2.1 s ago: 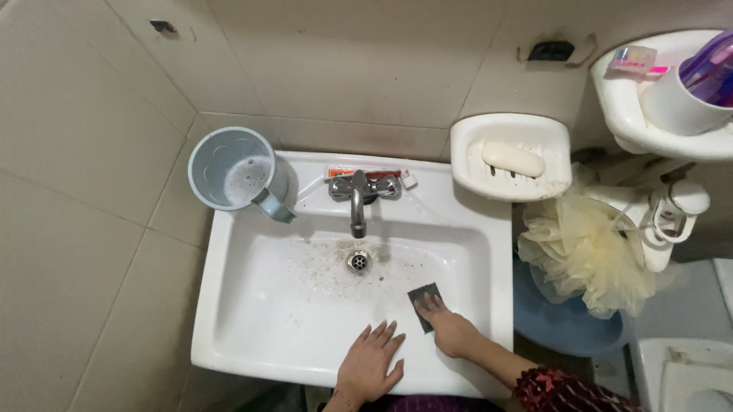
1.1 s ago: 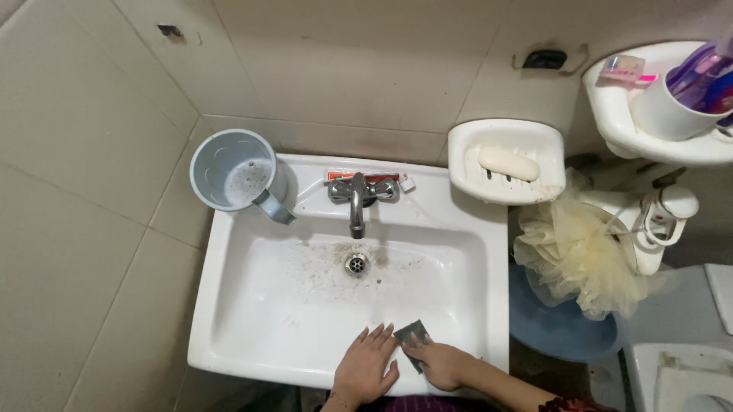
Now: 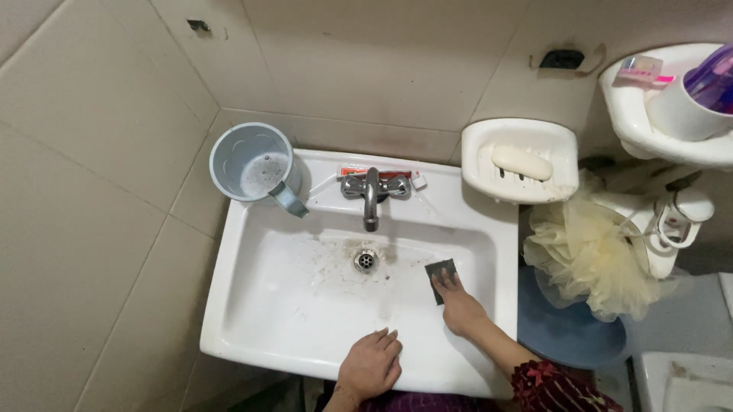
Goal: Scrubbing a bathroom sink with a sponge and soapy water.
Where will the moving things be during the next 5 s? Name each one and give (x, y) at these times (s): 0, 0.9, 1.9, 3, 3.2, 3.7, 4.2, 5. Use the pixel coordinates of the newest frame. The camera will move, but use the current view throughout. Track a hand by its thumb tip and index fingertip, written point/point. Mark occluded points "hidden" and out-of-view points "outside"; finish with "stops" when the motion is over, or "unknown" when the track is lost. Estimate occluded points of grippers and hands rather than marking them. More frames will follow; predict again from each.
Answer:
dark green scouring pad: (443, 279) (425, 320) (399, 318) (292, 248) (228, 177) (269, 172) (240, 166) (370, 299)
left hand: (396, 363)/(396, 347) (313, 329)/(303, 298) (295, 327)/(290, 301) (293, 325)/(289, 299) (293, 327)/(291, 300) (290, 323)/(290, 299) (280, 324)/(277, 294) (284, 329)/(283, 302)
right hand: (456, 309)/(435, 278) (412, 348)/(415, 310) (383, 343)/(388, 308) (302, 252)/(280, 239) (230, 176)/(215, 165) (269, 179)/(266, 165) (246, 158)/(235, 151) (360, 280)/(364, 281)

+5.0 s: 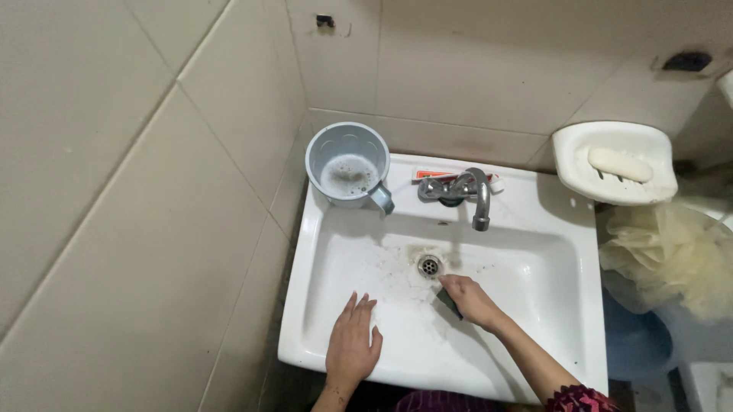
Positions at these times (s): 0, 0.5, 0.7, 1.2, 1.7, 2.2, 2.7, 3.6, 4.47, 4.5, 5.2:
dark green scouring pad: (451, 301) (448, 339) (453, 338) (409, 311) (404, 305) (403, 303) (402, 302) (402, 303) (427, 308) (425, 307) (462, 325)
left hand: (374, 329)/(371, 301) (376, 331)/(368, 300) (373, 333)/(370, 304) (370, 333)/(370, 298) (370, 330)/(365, 290) (375, 324)/(363, 290) (369, 328)/(365, 292) (380, 322)/(372, 295) (385, 325)/(374, 302) (385, 325)/(374, 303) (390, 330)/(378, 309)
right hand: (443, 281)/(440, 283) (447, 341)/(447, 330) (466, 342)/(460, 313) (410, 336)/(401, 306) (409, 333)/(392, 302) (373, 334)/(361, 307) (406, 327)/(390, 301) (405, 330)/(392, 304) (428, 334)/(417, 306) (426, 334)/(417, 304) (464, 349)/(451, 320)

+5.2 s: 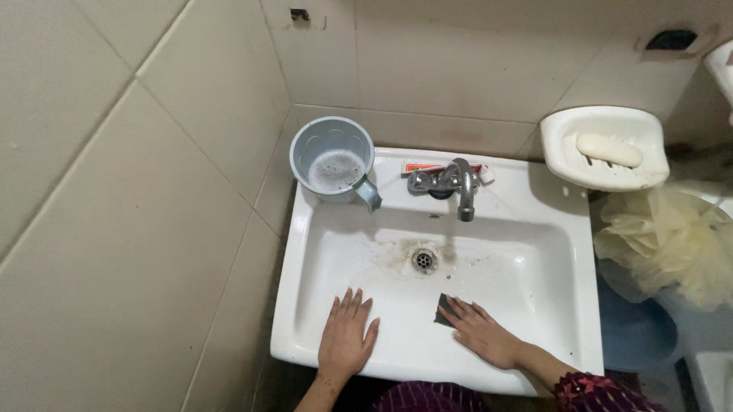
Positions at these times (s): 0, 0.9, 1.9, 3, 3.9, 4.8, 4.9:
dark green scouring pad: (450, 311) (452, 332) (453, 319) (467, 290) (448, 270) (445, 248) (437, 256)
left hand: (377, 318)/(366, 298) (389, 333)/(372, 297) (409, 325)/(410, 295) (427, 327)/(421, 283) stops
right hand: (452, 334)/(440, 307) (458, 354)/(442, 326) (458, 345)/(445, 315) (470, 314)/(460, 286) (446, 297)/(444, 265) (432, 273)/(439, 244) (427, 283)/(433, 251)

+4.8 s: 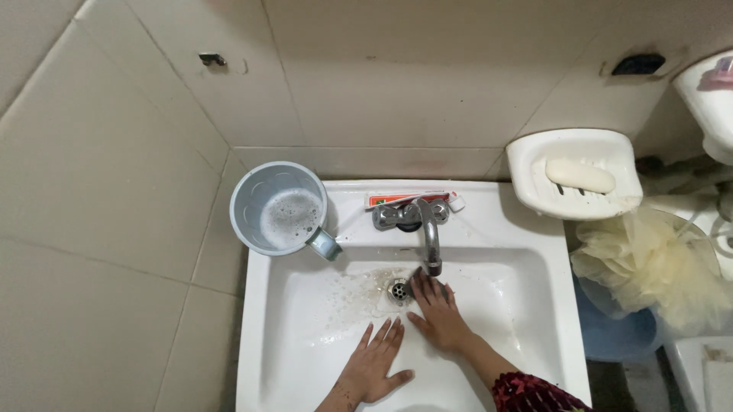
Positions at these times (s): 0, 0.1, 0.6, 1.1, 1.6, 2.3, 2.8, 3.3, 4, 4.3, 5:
dark green scouring pad: (424, 284) (415, 295) (436, 329) (457, 281) (414, 265) (464, 279) (487, 284) (431, 281) (401, 276) (443, 278) (490, 291)
left hand: (413, 374)/(400, 327) (413, 374)/(400, 327) (412, 372)/(395, 326) (411, 370)/(394, 325) (411, 368)/(395, 329) (410, 369)/(394, 325) (412, 370)/(394, 325) (407, 368)/(392, 326) (406, 365)/(390, 328) (401, 361)/(385, 322) (383, 358)/(365, 324)
right hand: (412, 313)/(417, 279) (407, 327)/(411, 288) (437, 365)/(429, 324) (438, 311)/(450, 277) (384, 291)/(412, 267) (438, 303)/(455, 270) (448, 280)/(484, 267) (395, 287)/(426, 267) (376, 294)/(398, 266) (416, 295)/(433, 267) (458, 308)/(486, 280)

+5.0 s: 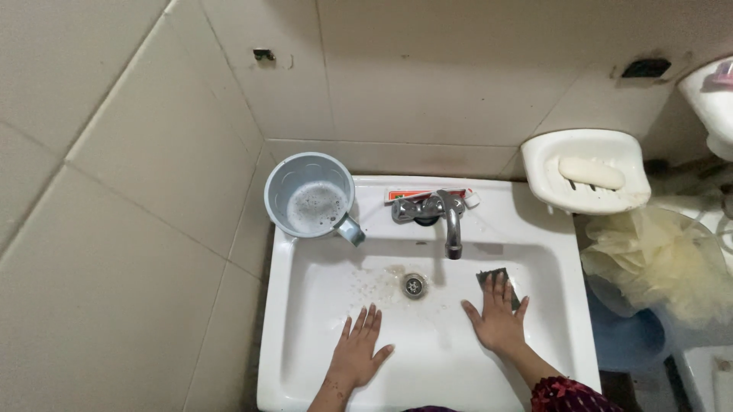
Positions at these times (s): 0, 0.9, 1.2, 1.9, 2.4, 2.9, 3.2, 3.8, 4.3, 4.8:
dark green scouring pad: (497, 287) (400, 324) (403, 309) (430, 308) (406, 307) (406, 291) (405, 305) (418, 280) (436, 304) (373, 342)
left hand: (393, 347)/(377, 312) (370, 372)/(355, 344) (370, 370)/(356, 345) (368, 366)/(356, 343) (365, 366)/(356, 344) (368, 364)/(359, 346) (365, 365)/(357, 344) (367, 364)/(359, 344) (366, 362)/(357, 343) (358, 356)/(351, 330)
right hand: (466, 302)/(493, 277) (393, 361)/(392, 324) (392, 351)/(396, 307) (431, 337)/(424, 298) (394, 344)/(401, 298) (390, 318)/(403, 282) (392, 339)/(399, 295) (403, 304)/(416, 268) (424, 338)/(435, 294) (382, 385)/(365, 345)

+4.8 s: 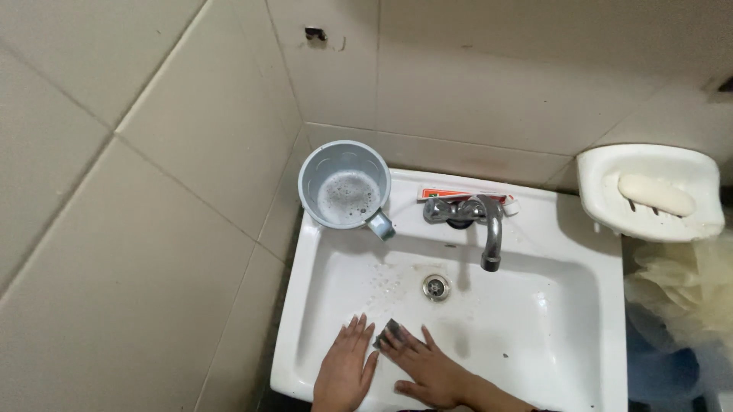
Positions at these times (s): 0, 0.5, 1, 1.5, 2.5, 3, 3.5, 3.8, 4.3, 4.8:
dark green scouring pad: (391, 339) (374, 299) (397, 322) (357, 304) (411, 287) (367, 296) (395, 264) (435, 272) (464, 293) (439, 292)
left hand: (375, 351)/(370, 324) (356, 352)/(356, 317) (358, 352)/(352, 312) (361, 348)/(349, 308) (362, 349)/(352, 312) stops
right hand: (395, 383)/(383, 342) (367, 341)/(362, 302) (395, 361)/(392, 319) (358, 348)/(346, 314) (396, 326)/(402, 283) (360, 344)/(354, 301) (381, 298)/(383, 260) (420, 302)/(424, 264) (440, 323)/(451, 283) (426, 323)/(434, 288)

